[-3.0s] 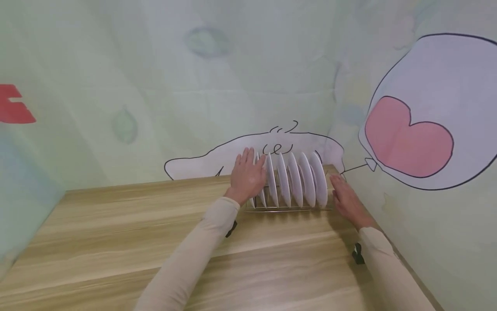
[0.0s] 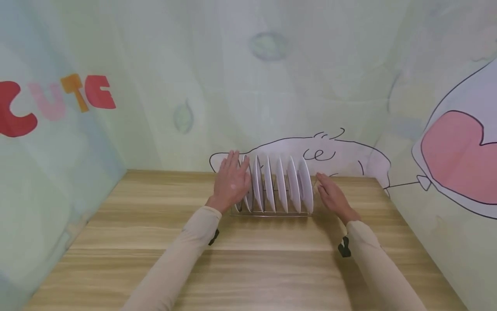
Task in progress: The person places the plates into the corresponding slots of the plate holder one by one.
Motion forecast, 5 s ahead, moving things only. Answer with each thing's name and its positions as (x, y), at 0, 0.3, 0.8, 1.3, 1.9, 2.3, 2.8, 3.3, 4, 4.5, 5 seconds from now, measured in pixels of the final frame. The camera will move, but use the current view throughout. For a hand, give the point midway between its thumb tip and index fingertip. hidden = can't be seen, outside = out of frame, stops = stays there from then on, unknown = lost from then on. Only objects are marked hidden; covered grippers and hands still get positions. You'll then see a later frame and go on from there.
wire rack with patterned plates: (273, 185) (272, 187) (271, 190) (270, 196) (270, 196) (271, 196) (272, 194) stops
left hand: (239, 163) (239, 164) (236, 168) (233, 174) (237, 175) (237, 172) (238, 167) (238, 162) (240, 156) (241, 154) (243, 153)
right hand: (308, 178) (309, 180) (308, 184) (307, 189) (306, 187) (307, 188) (311, 191) (311, 197) (311, 206) (311, 212) (309, 217)

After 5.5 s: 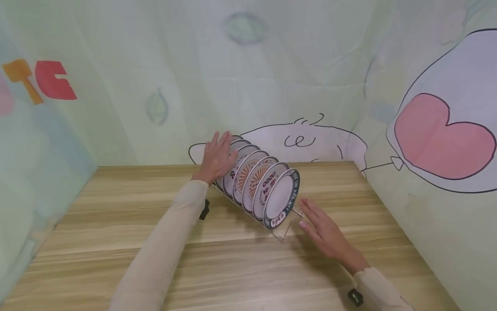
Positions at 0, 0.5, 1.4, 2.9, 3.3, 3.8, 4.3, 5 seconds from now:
right hand: (291, 211) (288, 218) (282, 214) (267, 223) (259, 228) (259, 227) stops

